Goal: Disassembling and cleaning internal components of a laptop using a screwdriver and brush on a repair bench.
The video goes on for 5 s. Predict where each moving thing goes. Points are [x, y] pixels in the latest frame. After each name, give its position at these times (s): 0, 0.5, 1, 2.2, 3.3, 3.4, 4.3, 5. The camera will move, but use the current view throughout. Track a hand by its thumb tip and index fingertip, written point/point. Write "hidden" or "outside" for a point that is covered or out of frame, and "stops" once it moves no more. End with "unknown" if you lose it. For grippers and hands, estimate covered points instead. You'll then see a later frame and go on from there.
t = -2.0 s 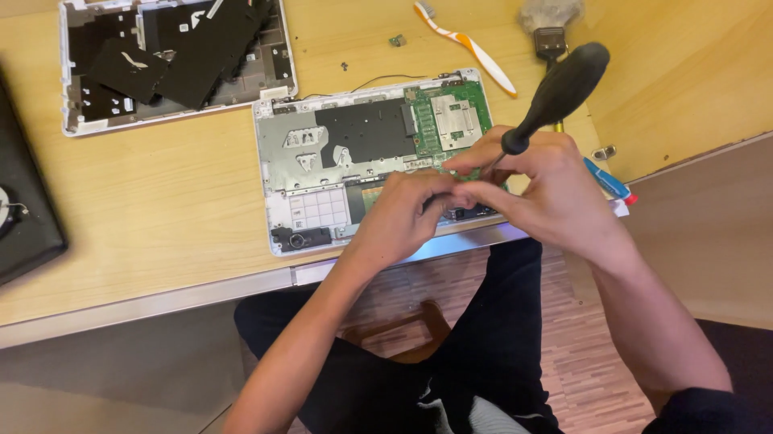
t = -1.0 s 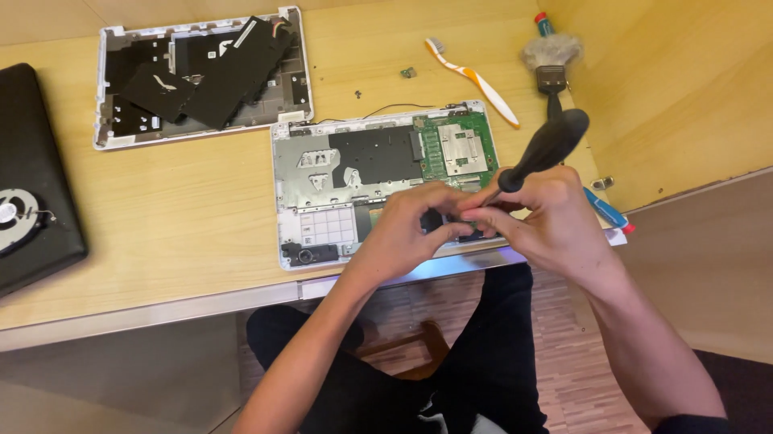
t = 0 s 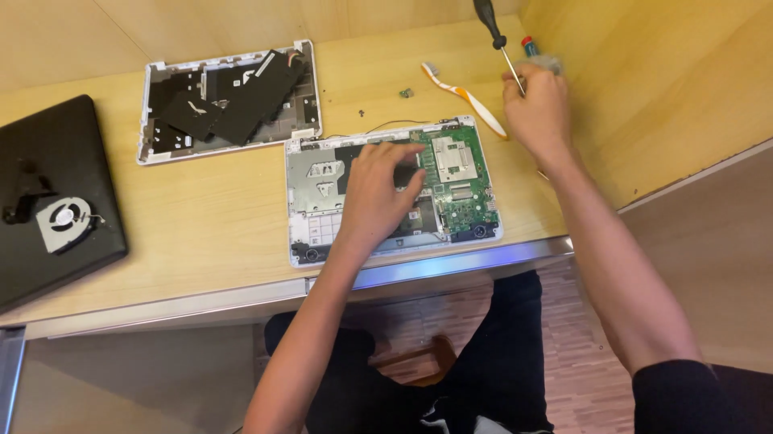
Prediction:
black-handled long screwdriver: [502, 51] [464, 66] [465, 73] [471, 78] stops
fluffy brush with black handle: [547, 64] [547, 64] [547, 64] [540, 52] [435, 134] [455, 108] [467, 105] [461, 140]
left hand: [424, 170]/[427, 148] [432, 186]/[432, 155] [432, 180]/[432, 155] [431, 184]/[425, 147] [433, 189]/[409, 164] [432, 190]/[409, 165] [430, 189]/[412, 152] [426, 190]/[408, 136]
right hand: [515, 82]/[503, 77] [486, 88]/[475, 78] [485, 92]/[480, 82] [547, 67]/[551, 46] [424, 137]/[424, 132] [449, 109]/[453, 116] [455, 107]/[472, 116] [441, 155]/[441, 165]

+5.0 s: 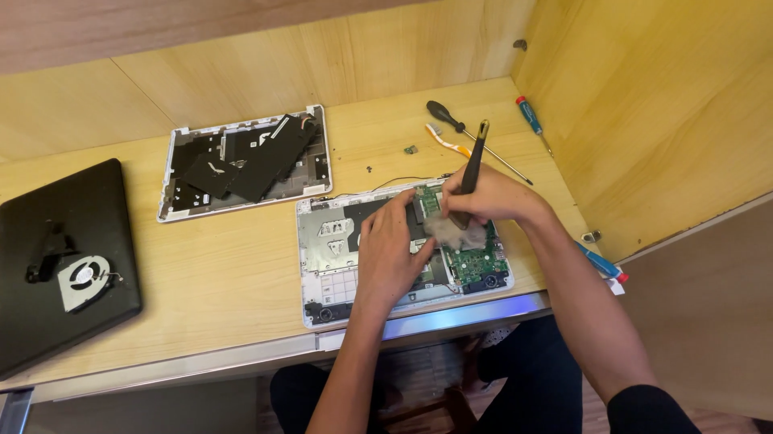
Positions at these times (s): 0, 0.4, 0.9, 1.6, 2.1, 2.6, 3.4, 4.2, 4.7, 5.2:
fluffy brush with black handle: [464, 199] [495, 206] [491, 221] [437, 248] [338, 254] [320, 220] [339, 202] [315, 211] [323, 253] [323, 225]
left hand: [432, 243]/[412, 192] [434, 240]/[418, 194] [433, 236]/[433, 214] [358, 237]/[339, 183] [336, 288]/[328, 280] [317, 295]/[320, 278] [318, 294]/[312, 265] [326, 294]/[322, 271] [311, 294]/[316, 283] [318, 292]/[315, 274]
right hand: [444, 209]/[445, 218] [473, 218]/[471, 225] [471, 229]/[465, 214] [420, 249]/[418, 247] [321, 273]/[321, 268] [303, 232]/[288, 218] [331, 212]/[324, 190] [311, 221]/[294, 207] [313, 264]/[284, 257] [316, 238]/[289, 221]

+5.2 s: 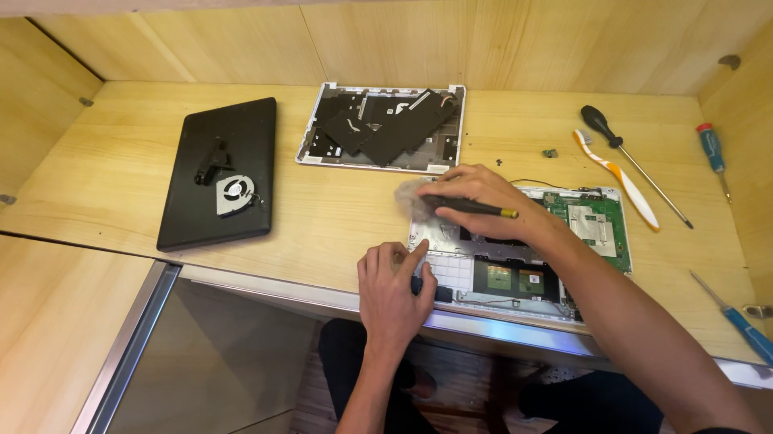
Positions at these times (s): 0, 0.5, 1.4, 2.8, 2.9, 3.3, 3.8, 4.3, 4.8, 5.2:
fluffy brush with black handle: [447, 203] [459, 190] [470, 191] [525, 182] [560, 147] [726, 177] [711, 202] stops
blue screwdriver with red cap: [738, 321] [738, 321] [738, 321] [738, 321] [738, 321] [738, 321] [739, 307] [686, 305] [532, 392] [522, 385]
left hand: [424, 264]/[424, 246] [416, 260]/[418, 236] [425, 266]/[425, 238] [424, 266]/[433, 241] [424, 264]/[434, 240] [427, 263]/[436, 239] [433, 262]/[439, 238] [422, 257]/[423, 240] [497, 383]/[492, 374] [468, 366]/[462, 372]
right hand: [438, 213]/[417, 190] [454, 201]/[434, 175] [458, 198]/[451, 190] [499, 191]/[510, 204] [533, 124]/[547, 153] [713, 169]/[751, 148] [730, 295]/[744, 288] [665, 296]/[667, 290] [523, 393]/[512, 378] [525, 388]/[513, 375]

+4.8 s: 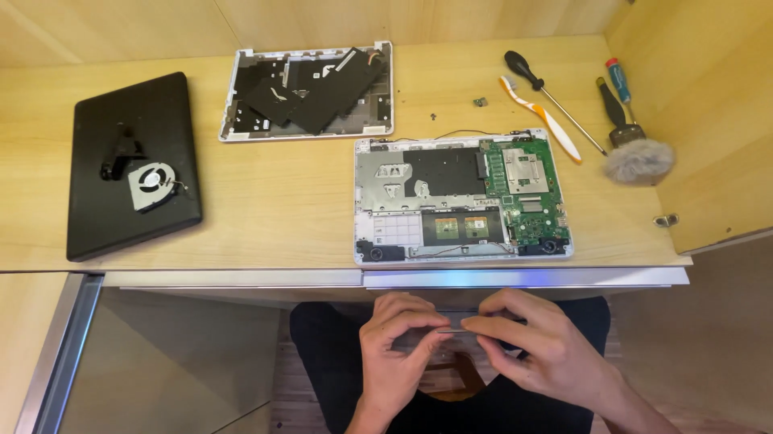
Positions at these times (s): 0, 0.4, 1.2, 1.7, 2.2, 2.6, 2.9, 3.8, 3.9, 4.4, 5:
blue screwdriver with red cap: [486, 333] [475, 328] [438, 213] [430, 211] [431, 210] [435, 210] [432, 208] stops
left hand: [452, 332]/[447, 324] [424, 321]/[419, 328] [401, 229]/[406, 209] [401, 229]/[406, 208] [402, 230]/[408, 208] [401, 230]/[409, 208] [403, 230]/[410, 208] [400, 230]/[407, 205] [400, 230]/[408, 205] [400, 228]/[402, 199] [400, 228]/[402, 199]
right hand: [478, 336]/[466, 325] [480, 331]/[467, 321] [442, 213]/[432, 216] [440, 211]/[440, 221] [443, 210]/[438, 216] [441, 212]/[432, 216] [442, 209]/[437, 217] [437, 212]/[429, 215] [442, 206]/[439, 213] [436, 206]/[437, 217] [435, 208]/[437, 218]

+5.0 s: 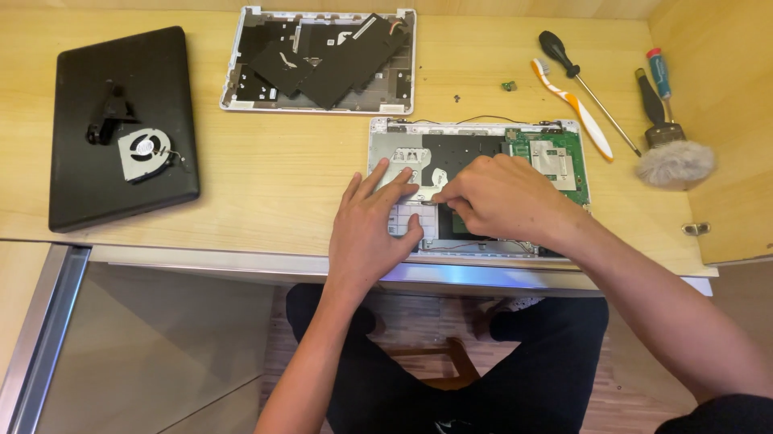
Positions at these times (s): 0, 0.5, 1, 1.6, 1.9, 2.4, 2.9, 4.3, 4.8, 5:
blue screwdriver with red cap: [449, 203] [448, 203] [434, 201] [439, 202] [438, 203] [434, 202] [434, 202] [415, 204] [420, 203] [425, 204]
left hand: [413, 218]/[417, 187] [413, 220]/[418, 187] [414, 221]/[418, 188] [413, 220]/[417, 187] [411, 220]/[416, 187] [413, 219]/[417, 186] [411, 219]/[416, 187] [414, 222]/[387, 141] stops
right hand: [454, 199]/[454, 211] [453, 201]/[453, 210] [438, 200]/[442, 213] [444, 197]/[449, 211] [444, 194]/[451, 209] [437, 199]/[444, 210] [438, 197]/[443, 209] [429, 209]/[414, 204] [426, 202]/[428, 212] [429, 213]/[419, 210]

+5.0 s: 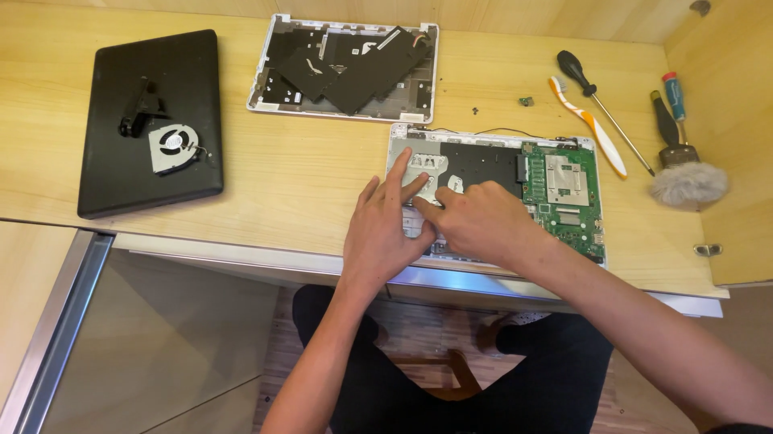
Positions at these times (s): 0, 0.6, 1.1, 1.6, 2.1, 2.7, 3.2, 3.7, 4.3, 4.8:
blue screwdriver with red cap: [442, 212] [458, 216] [471, 221] [480, 216] [479, 213] [475, 212] [473, 213] [472, 212] [472, 210] [465, 212]
left hand: [428, 229]/[408, 149] [430, 230]/[408, 151] [434, 216]/[433, 214] [434, 213]/[434, 202] [432, 216]/[436, 211] stops
right hand: [445, 220]/[434, 217] [441, 223]/[439, 225] [466, 224]/[448, 224] [486, 221]/[472, 217] [486, 214]/[476, 219] [482, 213]/[473, 220] [483, 216]/[472, 222] [484, 210]/[471, 216] [481, 206]/[470, 216] [475, 210]/[463, 216]

